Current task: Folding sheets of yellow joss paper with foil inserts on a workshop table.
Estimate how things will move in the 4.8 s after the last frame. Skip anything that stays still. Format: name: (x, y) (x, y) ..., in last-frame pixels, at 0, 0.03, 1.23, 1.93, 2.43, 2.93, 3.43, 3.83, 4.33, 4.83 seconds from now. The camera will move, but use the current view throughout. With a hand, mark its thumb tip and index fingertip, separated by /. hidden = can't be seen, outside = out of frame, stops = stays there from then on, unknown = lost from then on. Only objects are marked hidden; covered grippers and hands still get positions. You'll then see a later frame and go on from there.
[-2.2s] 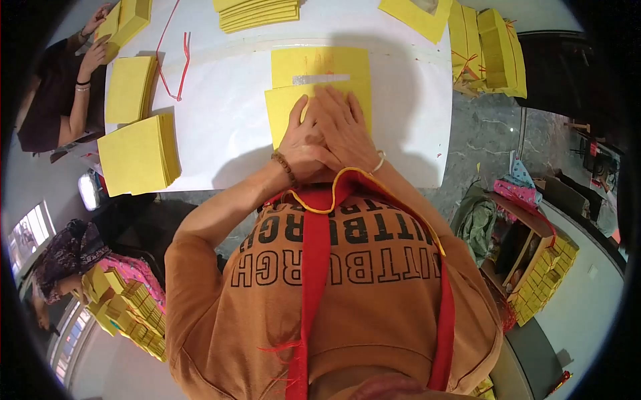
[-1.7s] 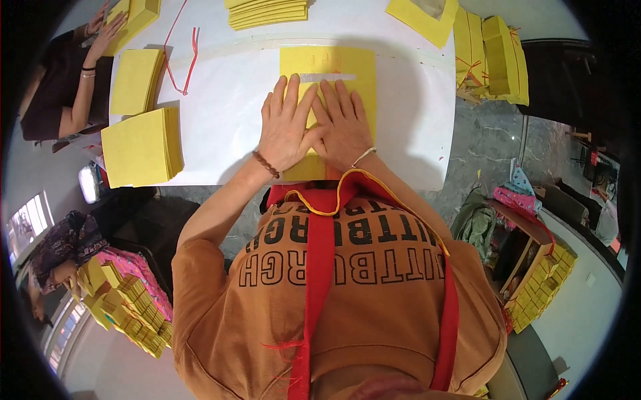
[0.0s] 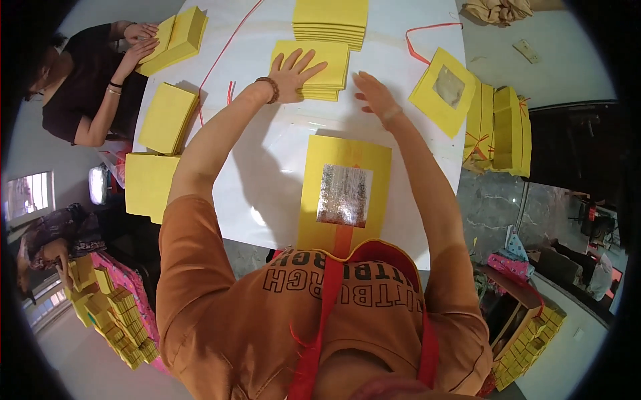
stack of folded yellow joss paper: (312, 78) (312, 78) (336, 77) (347, 91) (354, 74) (348, 66) (351, 72) (317, 70) (318, 59) (322, 61)
left hand: (300, 88)/(321, 66) (302, 90)/(321, 66) (313, 87)/(278, 49) (327, 120)/(313, 69) (310, 90)/(296, 45) (342, 90)/(317, 47) (347, 98)/(321, 55) (306, 68)/(312, 65) (290, 56)/(296, 68) (294, 57)/(279, 67)
right hand: (353, 83)/(359, 81) (343, 71)/(353, 74) (355, 102)/(367, 65) (354, 124)/(386, 76) (363, 101)/(369, 79) (374, 107)/(403, 57) (350, 100)/(374, 58) (371, 77)/(359, 76) (340, 67)/(343, 56) (347, 56)/(343, 54)

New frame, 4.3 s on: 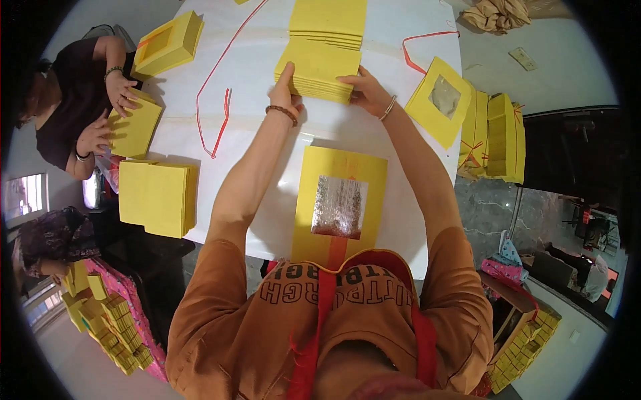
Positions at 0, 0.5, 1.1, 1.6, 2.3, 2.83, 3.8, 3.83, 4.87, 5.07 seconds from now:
yellow joss paper sheets with silver foil: (340, 207) (340, 207) (340, 207) (340, 207) (340, 207) (350, 208) stops
left hand: (291, 64)/(297, 76) (295, 65)/(279, 75) (276, 68)/(270, 77) (283, 191)/(297, 171) (309, 213)/(307, 186) (313, 258)/(322, 249) (314, 234)/(313, 236) (314, 234)/(314, 236) (317, 239)/(314, 241) (324, 256)/(336, 242)
right hand: (341, 77)/(344, 65) (348, 66)/(344, 63) (403, 111)/(398, 102) (389, 210)/(381, 191) (394, 240)/(399, 217) (370, 245)/(362, 237) (384, 253)/(369, 236) (378, 252)/(368, 235) (368, 245)/(367, 228) (370, 244)/(368, 227)

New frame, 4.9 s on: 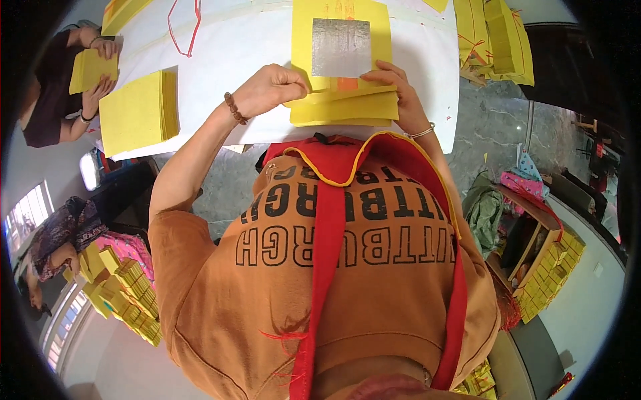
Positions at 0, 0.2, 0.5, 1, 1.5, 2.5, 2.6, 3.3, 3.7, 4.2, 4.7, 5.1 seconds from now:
yellow joss paper sheets with silver foil: (342, 55) (342, 54) (341, 54) (342, 54) (341, 54) (343, 54) (343, 54) (341, 70) stops
left hand: (306, 92)/(305, 100) (318, 108)/(328, 89) (314, 122)/(343, 102) (313, 122)/(327, 103) (306, 127)/(329, 99) (297, 94)/(316, 73) (295, 91)/(315, 71) (299, 73)/(296, 74) (299, 63)/(288, 76) (300, 61)/(298, 72) (302, 59)/(296, 73) (299, 57)/(295, 67)
right hand: (371, 102)/(365, 78) (374, 102)/(366, 77) (377, 90)/(368, 78) (379, 89)/(367, 79) (380, 88)/(366, 79) (377, 100)/(368, 84) (378, 100)/(368, 84) (375, 81)/(374, 72) (369, 80)/(377, 57) (367, 77)/(373, 56) stops

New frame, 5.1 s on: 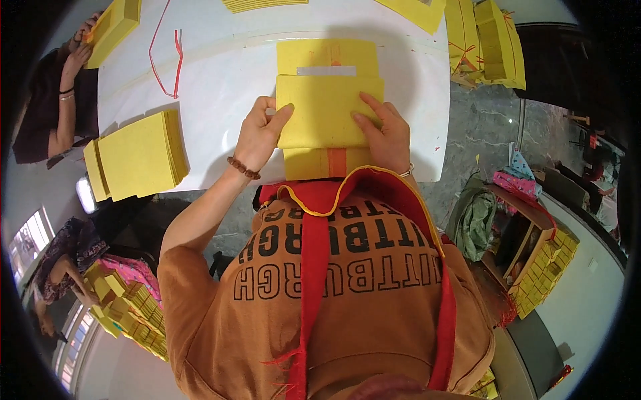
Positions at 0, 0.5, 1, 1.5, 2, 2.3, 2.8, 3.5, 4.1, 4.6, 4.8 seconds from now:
yellow joss paper sheets with silver foil: (330, 111) (328, 112) (329, 112) (330, 116) (328, 112) (327, 112) (324, 113) (319, 113) (317, 110) stops
left hand: (287, 104)/(283, 112) (347, 138)/(354, 96) (330, 127)/(338, 97) (324, 125)/(325, 86) (309, 75)/(311, 47) outside outside outside outside outside outside
right hand: (357, 116)/(364, 96) (356, 116)/(361, 95) (320, 138)/(334, 90) (311, 138)/(326, 95) (314, 142)/(326, 98) unknown

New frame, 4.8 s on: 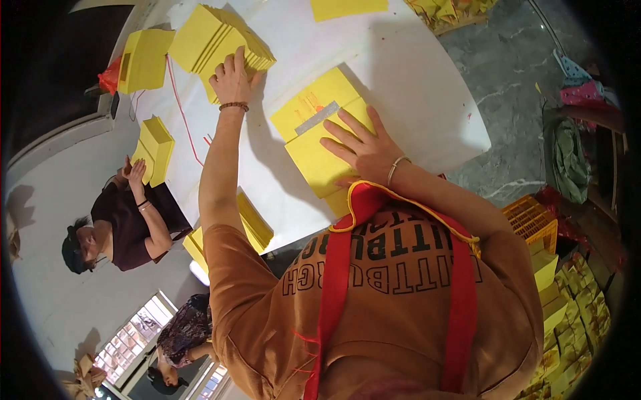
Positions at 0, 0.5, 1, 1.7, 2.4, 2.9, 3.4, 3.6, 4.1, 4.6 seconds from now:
yellow joss paper sheets with silver foil: (333, 150) (342, 148) (343, 144) (272, 103) (272, 103) (261, 109) stops
yellow joss paper sheets with silver foil: hidden hidden hidden (352, 129) (352, 129) (343, 135) stops
left hand: (260, 72)/(242, 49) (346, 160)/(327, 120) (360, 169)/(357, 141) (284, 115)/(282, 97) (283, 117)/(274, 92) (353, 203)/(352, 182) (335, 183)/(335, 178) (334, 180)/(334, 178) (335, 182)/(338, 182) (343, 201)/(325, 167)
right hand: (338, 178)/(327, 141) (344, 178)/(332, 137) (391, 105)/(380, 84) (400, 106)/(390, 103) (399, 104)/(392, 94) (376, 153)/(368, 142) (388, 127)/(375, 143) (389, 126)/(370, 127) (390, 160)/(369, 133) (385, 144)/(370, 131)

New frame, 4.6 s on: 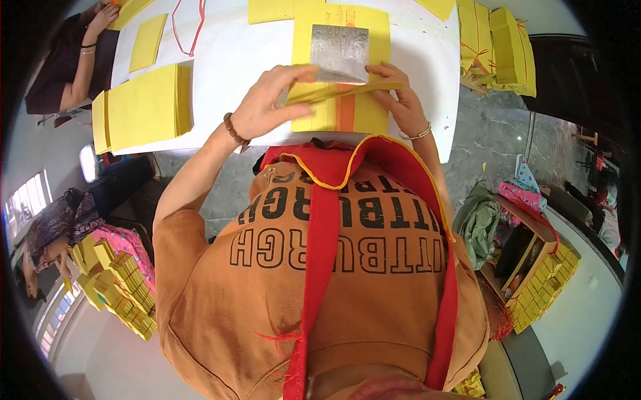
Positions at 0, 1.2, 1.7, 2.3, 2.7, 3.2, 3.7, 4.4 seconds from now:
yellow joss paper sheets with silver foil: (340, 60) (340, 69) (338, 70) (338, 65) (339, 69) (338, 69) (338, 68) outside
left hand: (311, 113)/(315, 72) (304, 72)/(304, 70) (303, 70)/(301, 77) (351, 88)/(356, 51) (345, 101)/(355, 68) (327, 83)/(329, 44) (341, 107)/(345, 57) (274, 8)/outside
right hand: (373, 96)/(368, 77) (371, 87)/(375, 70) (368, 81)/(375, 65) (369, 77)/(375, 62) (329, 88)/(332, 53) (324, 88)/(335, 54) (348, 89)/(359, 53) (414, 74)/(398, 64)

